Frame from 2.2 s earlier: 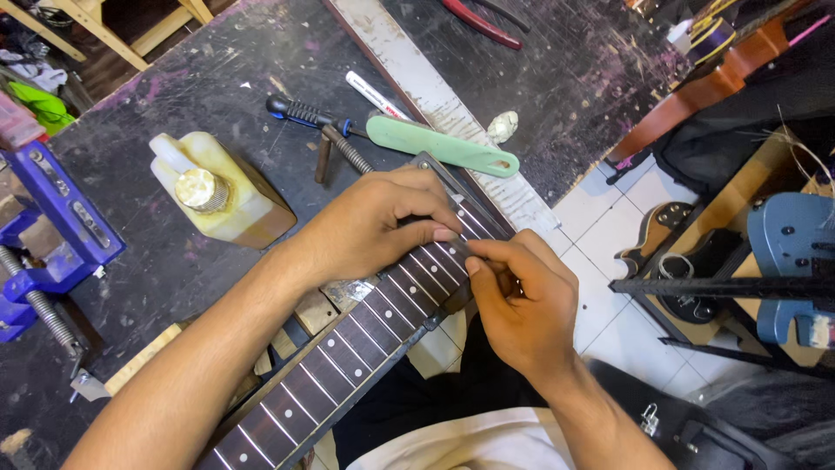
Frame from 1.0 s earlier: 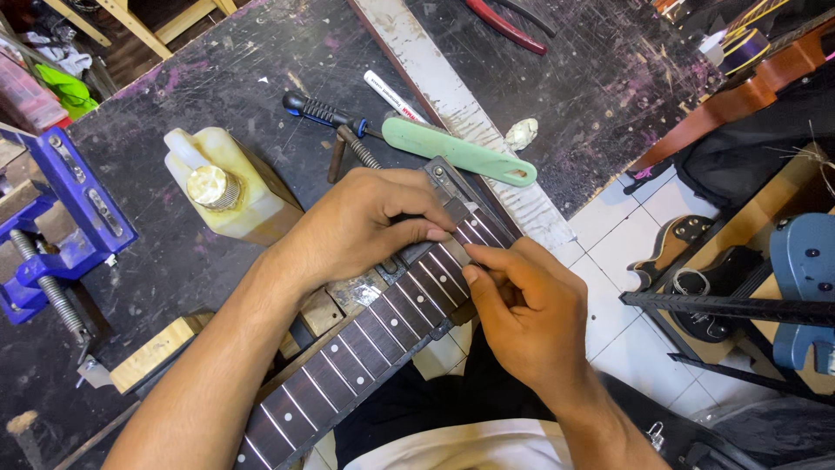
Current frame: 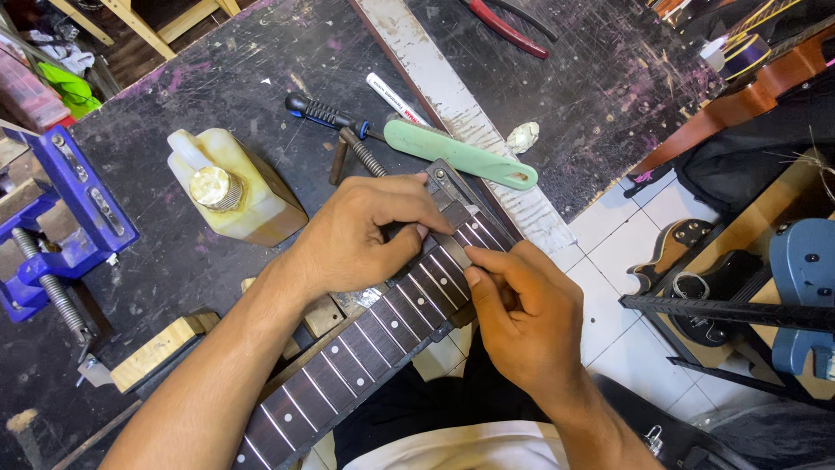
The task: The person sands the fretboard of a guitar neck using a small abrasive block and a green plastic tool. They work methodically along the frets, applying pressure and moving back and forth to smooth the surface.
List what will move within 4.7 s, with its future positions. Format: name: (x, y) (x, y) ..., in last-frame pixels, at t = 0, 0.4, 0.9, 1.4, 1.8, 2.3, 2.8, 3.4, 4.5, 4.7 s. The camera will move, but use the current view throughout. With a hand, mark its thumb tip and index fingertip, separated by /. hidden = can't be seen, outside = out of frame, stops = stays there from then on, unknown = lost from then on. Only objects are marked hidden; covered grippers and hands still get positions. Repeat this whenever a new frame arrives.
right hand: (477, 268)/(468, 252) (475, 268)/(466, 254) (483, 264)/(474, 252) (471, 269)/(476, 270) (470, 257)/(465, 261) (471, 257)/(464, 259) (470, 257)/(462, 267) (472, 257)/(464, 267) (468, 254)/(464, 268) (470, 250)/(471, 269)

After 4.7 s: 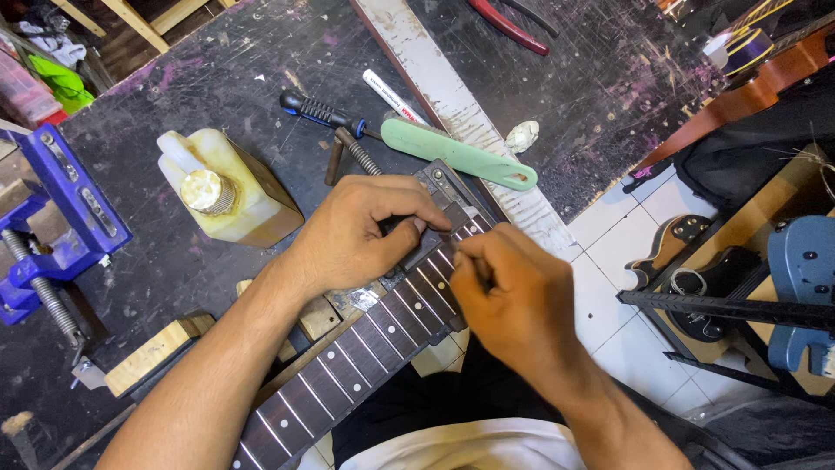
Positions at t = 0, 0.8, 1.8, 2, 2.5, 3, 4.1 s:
small flat gray abrasive strip: (453, 243) (454, 244) (459, 264) (460, 267) (468, 265) stops
left hand: (408, 223)/(447, 227) (410, 220)/(447, 228) (412, 219)/(451, 226) (426, 223)/(449, 230) stops
right hand: (468, 253)/(468, 273) (470, 251)/(473, 275) (474, 273)/(468, 283) (468, 270)/(469, 279) (486, 274)/(481, 271) (484, 275)/(475, 276) (489, 281)/(478, 280)

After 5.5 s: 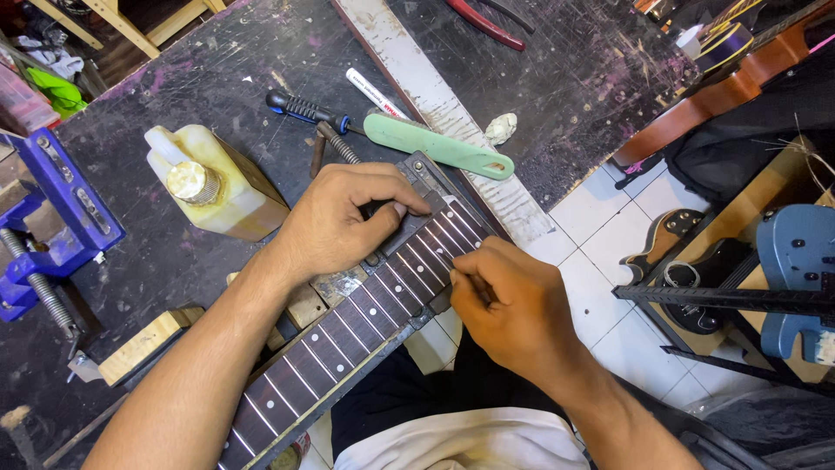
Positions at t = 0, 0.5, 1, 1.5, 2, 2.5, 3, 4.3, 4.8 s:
small flat gray abrasive strip: (450, 261) (452, 252) (443, 254) (444, 256) (443, 253) (443, 254) (442, 257) (441, 251) (435, 246)
right hand: (459, 270)/(453, 277) (474, 265)/(462, 257) (463, 260)/(451, 258) (452, 263)/(443, 271) (462, 257)/(454, 258) (459, 258)/(451, 261) (454, 261)/(449, 272) (453, 256)/(445, 261) (454, 254)/(440, 252)

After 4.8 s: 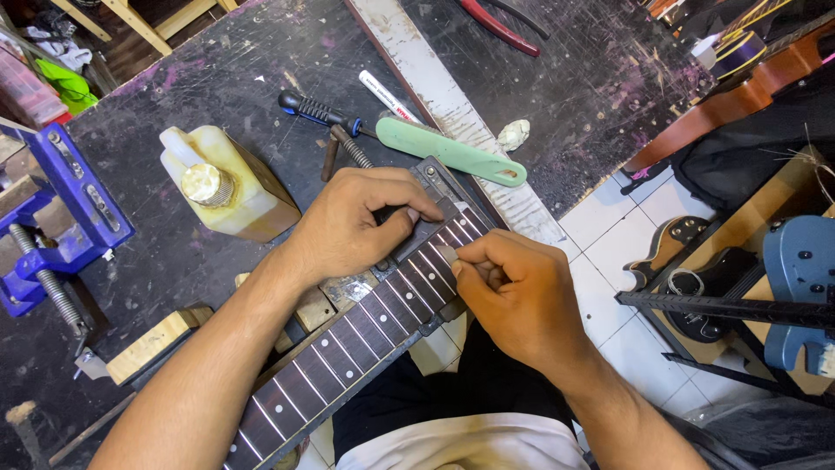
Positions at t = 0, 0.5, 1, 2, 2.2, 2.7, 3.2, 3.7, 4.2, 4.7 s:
right hand: (467, 262)/(453, 260) (464, 260)/(453, 261) (466, 256)/(460, 258) (463, 255)/(453, 256) (460, 257)/(452, 265) (466, 255)/(454, 254) (458, 253)/(450, 261) (457, 252)/(455, 257) stops

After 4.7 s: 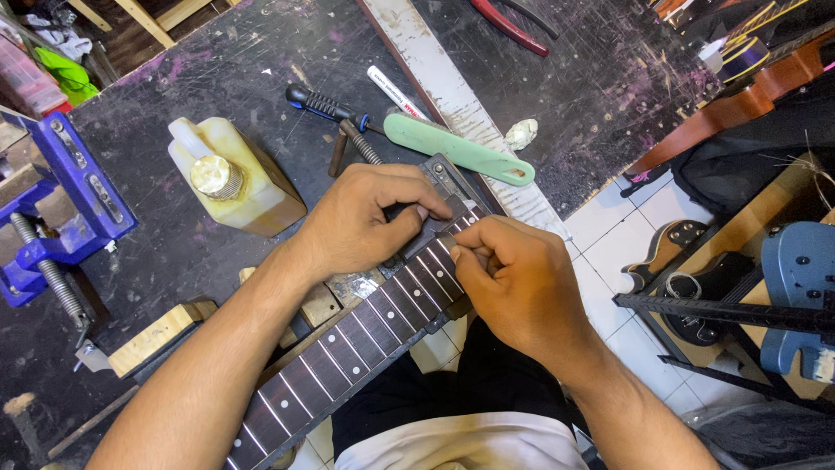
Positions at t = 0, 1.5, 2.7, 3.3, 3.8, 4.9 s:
small flat gray abrasive strip: (447, 243) (465, 242) (464, 263) stops
left hand: (427, 208)/(447, 217) (471, 237)/(475, 234) (461, 246)/(458, 249) stops
right hand: (462, 244)/(458, 252) (476, 245)/(464, 245) (481, 278)/(474, 266) (482, 279)/(482, 278) (487, 279)/(486, 280) (480, 279)/(479, 283)

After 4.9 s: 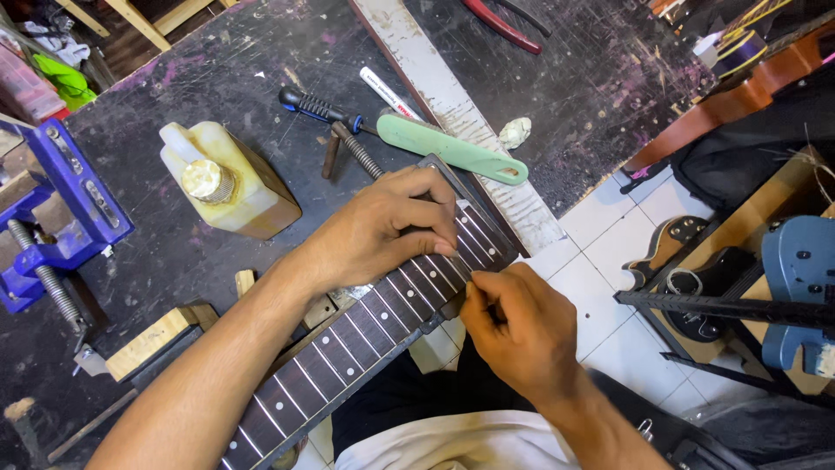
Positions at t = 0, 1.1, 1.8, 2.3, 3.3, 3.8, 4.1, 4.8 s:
small flat gray abrasive strip: (461, 268) (458, 259) (461, 249) (456, 255) (451, 244) stops
left hand: (457, 246)/(449, 254) (452, 240)/(450, 242) (455, 233)/(456, 236) (452, 240)/(445, 238) (445, 228)/(442, 230) (444, 227)/(438, 230) (448, 230)/(444, 230) (446, 234)/(437, 233)
right hand: (475, 279)/(474, 283) (478, 273)/(472, 270) (485, 260)/(473, 263) (480, 263)/(468, 274) (477, 253)/(463, 259) (471, 254)/(459, 261) (477, 256)/(466, 264) (473, 256)/(460, 268)

